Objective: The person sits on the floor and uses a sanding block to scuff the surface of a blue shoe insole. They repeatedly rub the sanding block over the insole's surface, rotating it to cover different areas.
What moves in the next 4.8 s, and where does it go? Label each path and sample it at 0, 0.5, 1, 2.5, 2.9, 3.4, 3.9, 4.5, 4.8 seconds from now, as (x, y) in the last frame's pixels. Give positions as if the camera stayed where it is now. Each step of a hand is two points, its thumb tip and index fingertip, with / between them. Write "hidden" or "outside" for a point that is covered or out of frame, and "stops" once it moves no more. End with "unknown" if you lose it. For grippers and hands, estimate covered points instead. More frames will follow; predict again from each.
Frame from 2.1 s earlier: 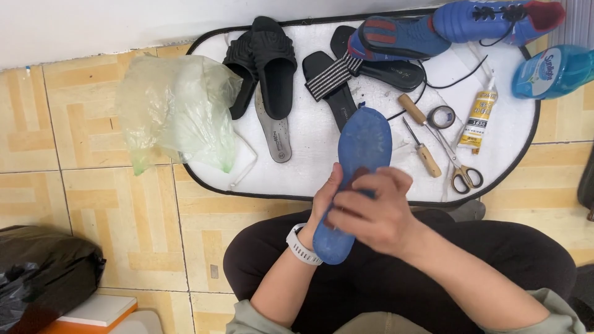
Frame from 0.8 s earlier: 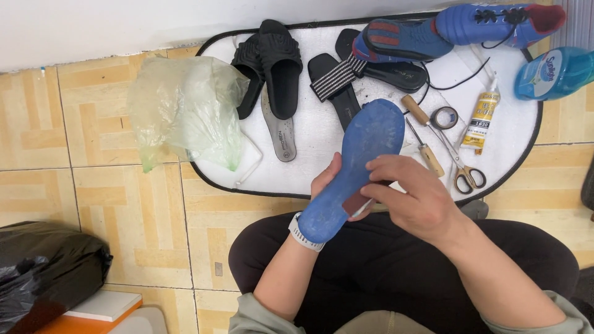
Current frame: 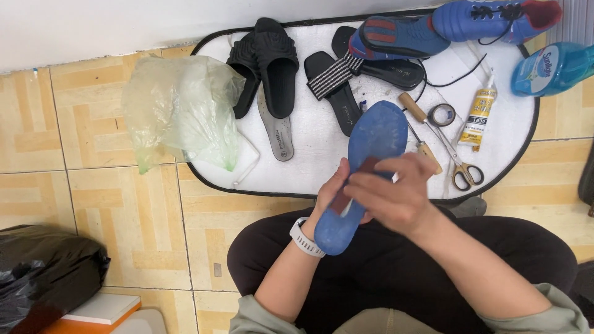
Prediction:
reddish-brown sanding block: (353, 187) (338, 209) (363, 170) (344, 209) (363, 173) (343, 212) (364, 174) stops
left hand: (342, 158)/(369, 177) (347, 157)/(373, 173) (342, 156)/(379, 175) (346, 156)/(373, 165) (342, 154)/(386, 170) (350, 151)/(385, 167) (348, 154)/(382, 173) (343, 156)/(377, 181) (348, 155)/(375, 177)
right hand: (359, 219)/(352, 192) (337, 230)/(336, 215) (366, 201)/(356, 177) (337, 227)/(340, 210) (359, 204)/(359, 173) (339, 232)/(340, 215) (364, 200)/(359, 181) (362, 202)/(360, 176) (363, 209)/(360, 180)

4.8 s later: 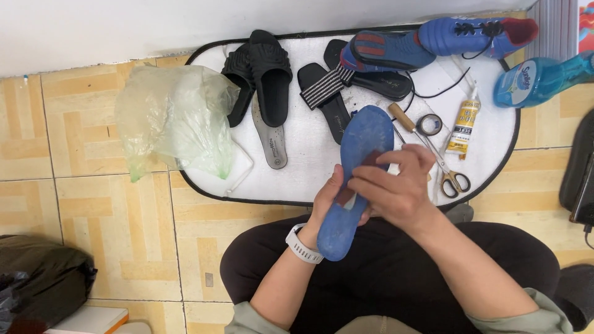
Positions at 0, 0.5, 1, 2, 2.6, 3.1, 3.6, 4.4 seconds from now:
blue shoe insole: (354, 181) (352, 180) (352, 181) (360, 181) (352, 171) (351, 173) (351, 167) (351, 168)
reddish-brown sanding block: (356, 180) (330, 225) (356, 182) (378, 158) (368, 178) (370, 175) (334, 221) (350, 201)
right hand: (356, 215)/(352, 187) (352, 218)/(343, 203) (356, 210)/(350, 182) (371, 157)/(379, 152) (362, 175)/(369, 174) (374, 173)/(367, 172) (332, 224)/(332, 220) (348, 219)/(344, 205)

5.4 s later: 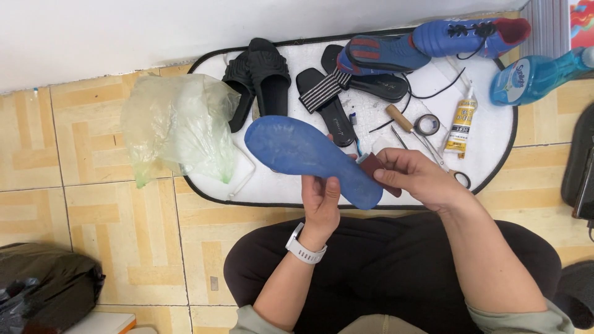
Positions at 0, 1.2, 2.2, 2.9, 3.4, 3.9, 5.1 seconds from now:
blue shoe insole: (312, 158) (368, 197) stops
reddish-brown sanding block: (380, 173) (414, 151) (382, 178) (370, 186) (366, 190) (386, 165) (362, 188)
left hand: (336, 178)/(321, 143) (339, 185)/(387, 174) (337, 184)/(392, 180) (339, 186)/(385, 172) (333, 183)/(388, 186) (337, 180)/(389, 170) (328, 182)/(381, 166)
right hand: (373, 173)/(367, 177) (431, 141)/(422, 148) (391, 186)/(382, 174) (374, 208)/(369, 183) (371, 212)/(366, 185) (390, 151)/(390, 158) (369, 201)/(364, 186)

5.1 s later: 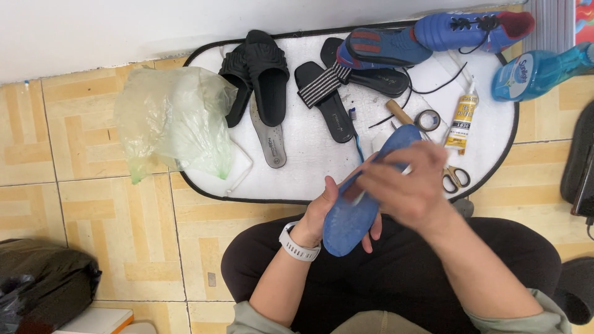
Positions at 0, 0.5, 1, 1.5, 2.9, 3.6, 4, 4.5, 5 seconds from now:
reddish-brown sanding block: (359, 187) (354, 190) (368, 176) (366, 180) hidden hidden hidden hidden hidden
left hand: (325, 181)/(380, 165) (321, 179)/(379, 171) (325, 174)/(384, 173) (325, 172)/(384, 174) (330, 180)/(385, 185) (332, 178)/(388, 188) (331, 180)/(384, 179) (323, 178)/(384, 186) (324, 174)/(381, 179)
right hand: (366, 201)/(362, 185) (358, 197)/(355, 194) (382, 166)/(373, 173) (373, 182)/(355, 185) (361, 230)/(352, 194) (367, 197)/(357, 188) (358, 248)/(343, 209) (361, 237)/(352, 203) (366, 214)/(357, 191)

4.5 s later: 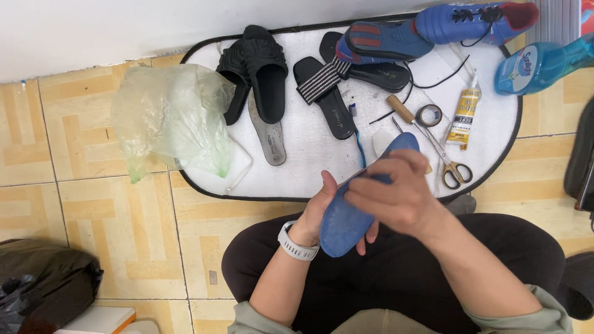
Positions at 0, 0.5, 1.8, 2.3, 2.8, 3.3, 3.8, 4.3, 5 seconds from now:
blue shoe insole: (362, 197) (360, 194) (353, 183) (348, 180) (348, 179) (353, 185) (357, 187) (355, 189) (354, 196)
left hand: (321, 176)/(383, 183) (321, 171)/(379, 176) (313, 160)/(373, 163) (311, 164)/(362, 162) (311, 164)/(364, 166) (316, 163)/(374, 170) (322, 169)/(369, 172) (318, 169)/(376, 176) (324, 178)/(377, 163)
right hand: (359, 235)/(350, 200) (364, 213)/(354, 189) (373, 164)/(366, 169) (342, 207)/(341, 194) (343, 200)/(340, 193) (367, 187)/(361, 173) (342, 242)/(333, 206) (342, 234)/(334, 208) (423, 117)/(403, 136)

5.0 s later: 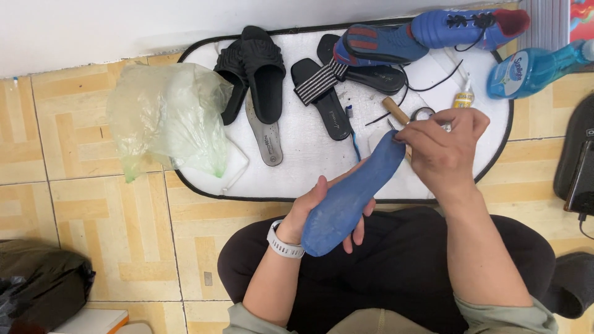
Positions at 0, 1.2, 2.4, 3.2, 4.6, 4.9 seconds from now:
reddish-brown sanding block: (399, 137) (376, 153) (391, 145) (397, 142) (360, 177) (392, 149)
left hand: (321, 177)/(374, 163) (313, 165)/(370, 193) (334, 175)/(375, 196) (338, 170)/(370, 208) (335, 165)/(372, 209) (342, 167)/(372, 210)
right hand: (419, 117)/(399, 137) (360, 166)/(359, 172) (367, 166)/(373, 159) (377, 161)/(380, 154) (358, 198)/(356, 188) (371, 165)/(372, 168)

